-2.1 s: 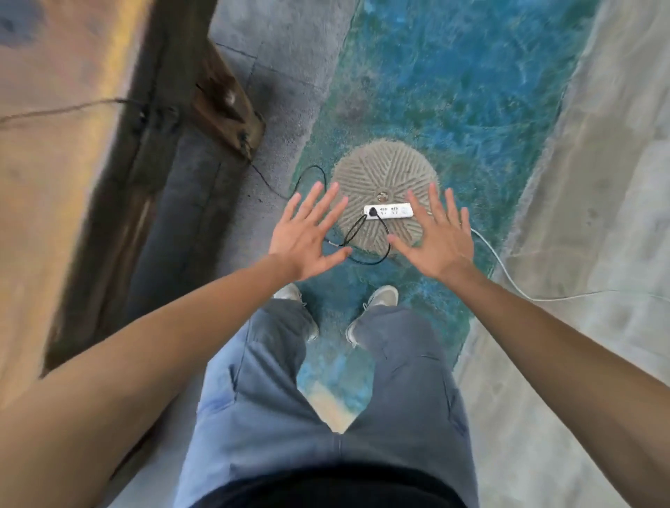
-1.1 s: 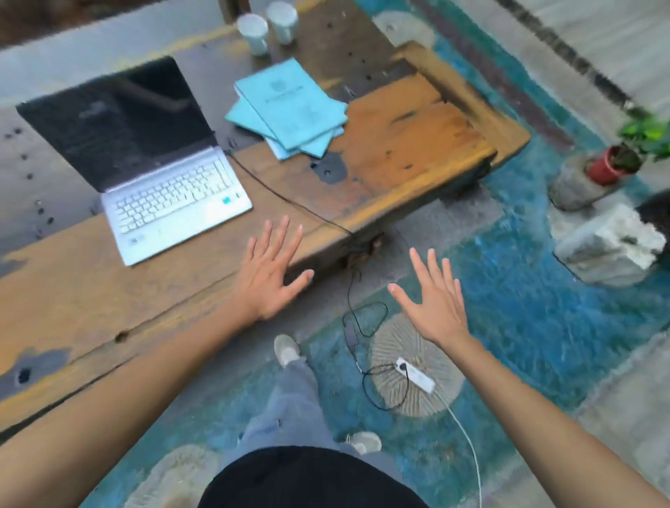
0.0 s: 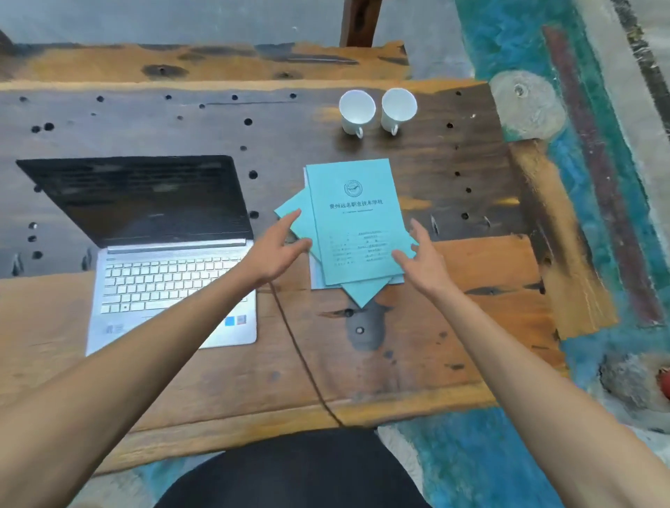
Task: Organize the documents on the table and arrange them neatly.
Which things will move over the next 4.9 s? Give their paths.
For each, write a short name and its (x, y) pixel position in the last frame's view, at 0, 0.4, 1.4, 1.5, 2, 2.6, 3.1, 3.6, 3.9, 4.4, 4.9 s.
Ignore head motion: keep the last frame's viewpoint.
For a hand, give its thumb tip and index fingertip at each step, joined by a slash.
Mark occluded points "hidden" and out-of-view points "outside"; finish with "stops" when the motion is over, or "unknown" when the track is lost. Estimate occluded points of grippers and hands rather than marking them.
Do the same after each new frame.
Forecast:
stack of teal booklets: (355, 223) (358, 219) (350, 227) (351, 228) (351, 229) (356, 226) (355, 228) (362, 226) (371, 229) (375, 273) (370, 296)
left hand: (309, 240)/(298, 209) (319, 231)/(309, 223) (327, 254)/(321, 257) (321, 254)/(317, 258) (313, 233)/(301, 234) (315, 202)/(319, 193) (324, 213)/(314, 197) (333, 209)/(324, 197) (330, 234)/(326, 211) (321, 289)/(318, 272) (316, 308)/(317, 291)
right hand: (399, 255)/(411, 224) (398, 211)/(390, 203) (378, 196)/(374, 189) (380, 196)/(378, 193) (397, 224)/(398, 225) (397, 254)/(399, 253) (385, 217)/(394, 215) (395, 226)/(400, 217) (414, 231)/(409, 219) (422, 292)/(422, 277) (412, 316)/(421, 304)

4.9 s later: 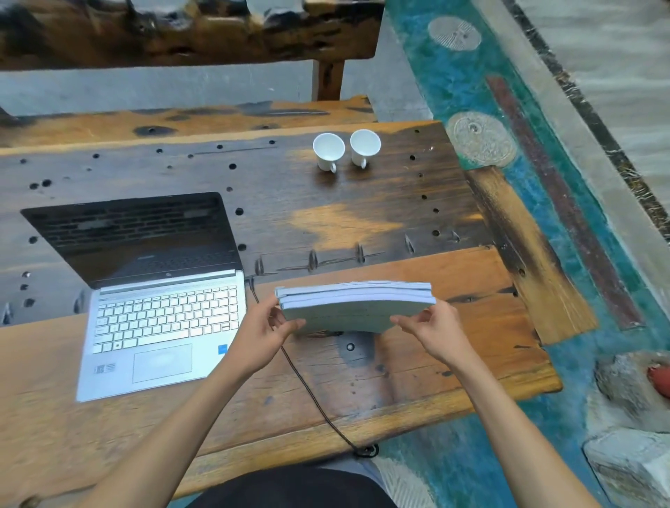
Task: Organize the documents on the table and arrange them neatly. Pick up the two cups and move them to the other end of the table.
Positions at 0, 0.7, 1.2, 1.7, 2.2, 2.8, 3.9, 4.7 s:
stack of teal booklets: (354, 307) (352, 302) (351, 291) (350, 302) (345, 304) stops
white cup: (329, 151) (329, 151) (329, 151) (329, 151) (329, 151) (329, 151) (330, 150) (301, 217)
white cup: (364, 147) (364, 147) (364, 147) (364, 147) (364, 147) (364, 147) (365, 145) (383, 219)
left hand: (304, 320)/(304, 301) (304, 315)/(302, 304) (298, 308)/(305, 286) (308, 285)/(301, 282) (306, 290)/(301, 285) (307, 219)/(303, 216) (341, 164)/(344, 169) (307, 244)/(315, 247)
right hand: (394, 320)/(400, 307) (394, 313)/(396, 296) (399, 302)/(398, 283) (381, 280)/(382, 282) (375, 285)/(380, 287) (380, 237)/(385, 245) (364, 163)/(358, 162) (376, 241)/(369, 243)

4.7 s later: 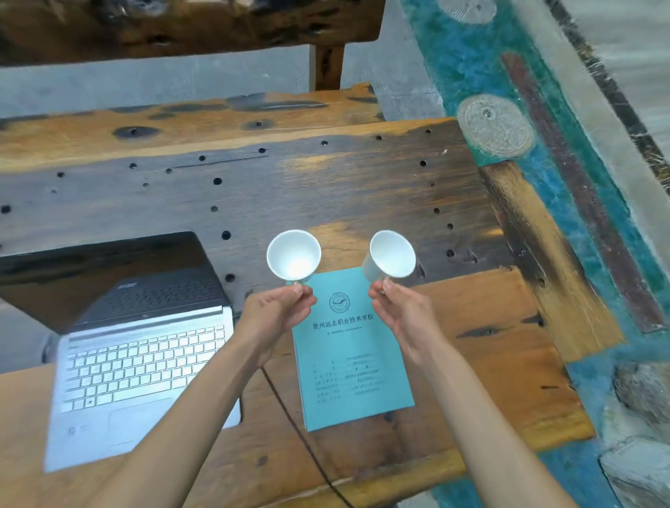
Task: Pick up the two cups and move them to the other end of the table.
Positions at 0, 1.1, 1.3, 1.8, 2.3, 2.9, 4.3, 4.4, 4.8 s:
white cup: (293, 258) outside outside outside outside (600, 505) (541, 435) stops
white cup: (390, 257) outside outside outside outside outside (577, 412) stops
left hand: (301, 290)/(310, 294) outside outside outside outside outside (544, 464)/(554, 459) (544, 462)/(549, 456) (553, 465)/(549, 455)
right hand: (383, 284)/(374, 286) outside outside outside outside outside (581, 452)/(575, 441) (582, 451)/(573, 439) (584, 452)/(580, 440)

